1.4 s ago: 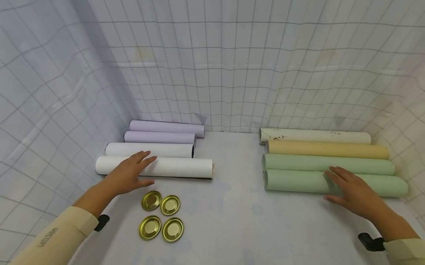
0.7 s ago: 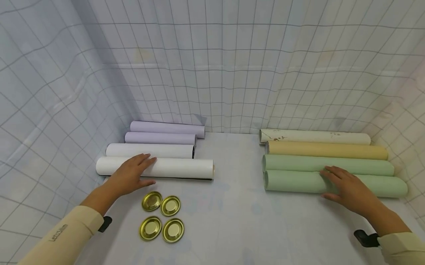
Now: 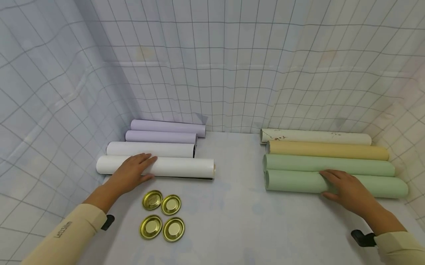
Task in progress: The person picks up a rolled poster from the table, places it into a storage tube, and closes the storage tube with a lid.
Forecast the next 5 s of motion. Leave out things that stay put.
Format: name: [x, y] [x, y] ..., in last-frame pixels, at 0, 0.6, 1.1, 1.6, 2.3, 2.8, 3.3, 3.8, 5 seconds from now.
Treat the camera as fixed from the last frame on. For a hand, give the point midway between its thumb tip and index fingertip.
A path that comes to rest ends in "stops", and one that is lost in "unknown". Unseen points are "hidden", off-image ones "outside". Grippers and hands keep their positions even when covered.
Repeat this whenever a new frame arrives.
white rolled poster: [156, 166] [156, 167] [157, 168] [157, 167] [157, 167] [158, 168] [160, 170] [167, 170] [180, 173]
light green storage tube: [336, 183] [336, 183] [337, 185] [337, 185] [337, 186] [337, 188] [338, 186] [335, 186] [325, 185]
left hand: [148, 167] [148, 169] [148, 169] [148, 169] [149, 168] [150, 170] [151, 170] [155, 171] [168, 174]
right hand: [314, 184] [314, 185] [314, 186] [314, 186] [314, 186] [313, 188] [313, 186] [311, 186] [301, 186]

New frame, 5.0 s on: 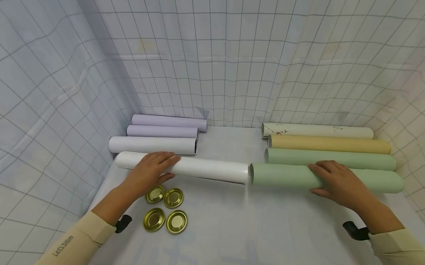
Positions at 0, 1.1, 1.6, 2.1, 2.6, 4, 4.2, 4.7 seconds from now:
white rolled poster: [182, 166] [186, 168] [186, 169] [186, 169] [186, 170] [186, 172] stops
left hand: [170, 168] [174, 169] [175, 170] [174, 170] [173, 171] [175, 172] [175, 173] [178, 176]

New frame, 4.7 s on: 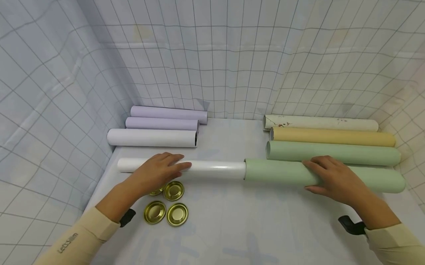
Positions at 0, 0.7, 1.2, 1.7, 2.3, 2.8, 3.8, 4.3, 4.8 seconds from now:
white rolled poster: [189, 168] [195, 167] [197, 170] [199, 174] [201, 175] [200, 175] [202, 176] [205, 175] [207, 175]
light green storage tube: [324, 175] [316, 175] [309, 178] [308, 179] [313, 180] stops
left hand: [178, 171] [187, 171] [193, 174] [193, 178] [166, 176] [156, 174] [167, 176] [174, 175] [182, 176]
right hand: [298, 175] [289, 177] [282, 178] [281, 180] [286, 181] stops

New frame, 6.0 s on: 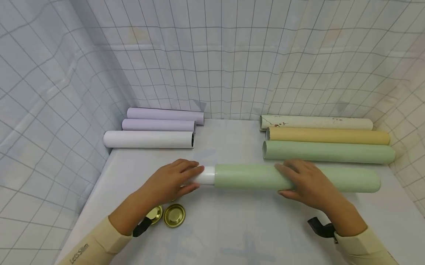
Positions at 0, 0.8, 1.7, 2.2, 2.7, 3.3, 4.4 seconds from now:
light green storage tube: [297, 177] [296, 180] [299, 181] [296, 181] [294, 180] [291, 181] [290, 182]
left hand: [195, 178] [182, 179] [182, 178] [189, 178] [191, 179] [198, 181] [191, 182]

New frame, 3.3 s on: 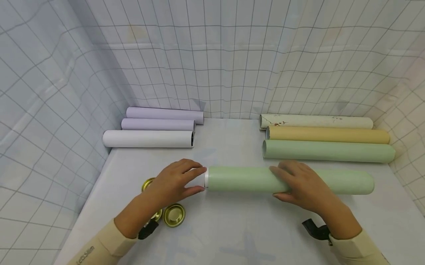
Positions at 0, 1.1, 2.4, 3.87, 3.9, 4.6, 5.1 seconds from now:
gold metal lid: hidden hidden [172, 191] [170, 190] [171, 189] [181, 177] [188, 175]
left hand: [198, 181] [190, 182] [168, 194] [169, 191] [169, 190] [175, 178] [181, 177]

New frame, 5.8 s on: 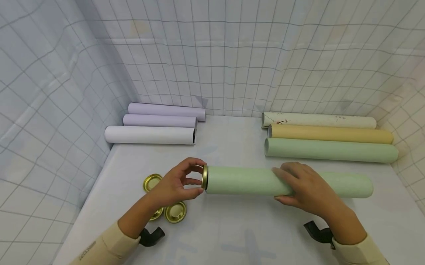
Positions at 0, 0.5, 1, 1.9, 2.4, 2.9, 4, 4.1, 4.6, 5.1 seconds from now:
light green storage tube: [290, 183] [291, 183] [290, 182] [293, 181] [293, 181] [295, 181] [317, 179] [321, 178] [336, 174] [339, 172]
gold metal lid: [205, 177] [207, 178] [207, 179] [209, 180] [207, 179] [209, 179] [244, 173] [249, 172] [263, 168] [268, 169]
left hand: [198, 178] [200, 179] [201, 180] [202, 183] [201, 181] [202, 183] [179, 182] [174, 181] [159, 182] [158, 181]
right hand: [267, 184] [268, 183] [268, 183] [269, 182] [268, 182] [268, 182] [296, 179] [300, 178] [311, 175] [314, 173]

